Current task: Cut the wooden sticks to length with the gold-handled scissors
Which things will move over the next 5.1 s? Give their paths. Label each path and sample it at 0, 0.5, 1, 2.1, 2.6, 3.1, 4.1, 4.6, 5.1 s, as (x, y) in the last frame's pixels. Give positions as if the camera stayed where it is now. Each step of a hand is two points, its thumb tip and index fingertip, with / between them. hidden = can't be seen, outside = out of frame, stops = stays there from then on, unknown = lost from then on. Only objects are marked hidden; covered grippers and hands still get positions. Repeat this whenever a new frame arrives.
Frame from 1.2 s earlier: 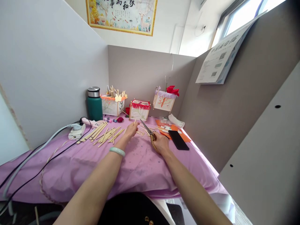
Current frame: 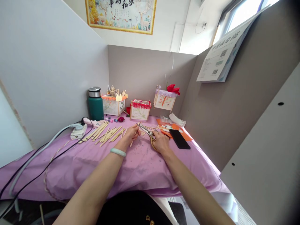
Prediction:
gold-handled scissors: (150, 133) (151, 133) (150, 133) (150, 133) (150, 133) (150, 134) (151, 133) (153, 130) (155, 128)

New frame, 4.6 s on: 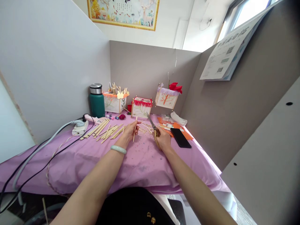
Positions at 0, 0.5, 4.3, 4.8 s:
gold-handled scissors: (154, 128) (157, 127) (154, 134) (154, 134)
bundle of wooden sticks: (112, 132) (112, 132) (122, 106) (127, 124)
left hand: (138, 120)/(140, 123) (144, 126)/(144, 126) (127, 109)/(124, 106) (133, 122)/(130, 116)
right hand: (154, 132)/(154, 129) (151, 130)/(154, 126) (162, 134)/(162, 136) (161, 134)/(161, 136)

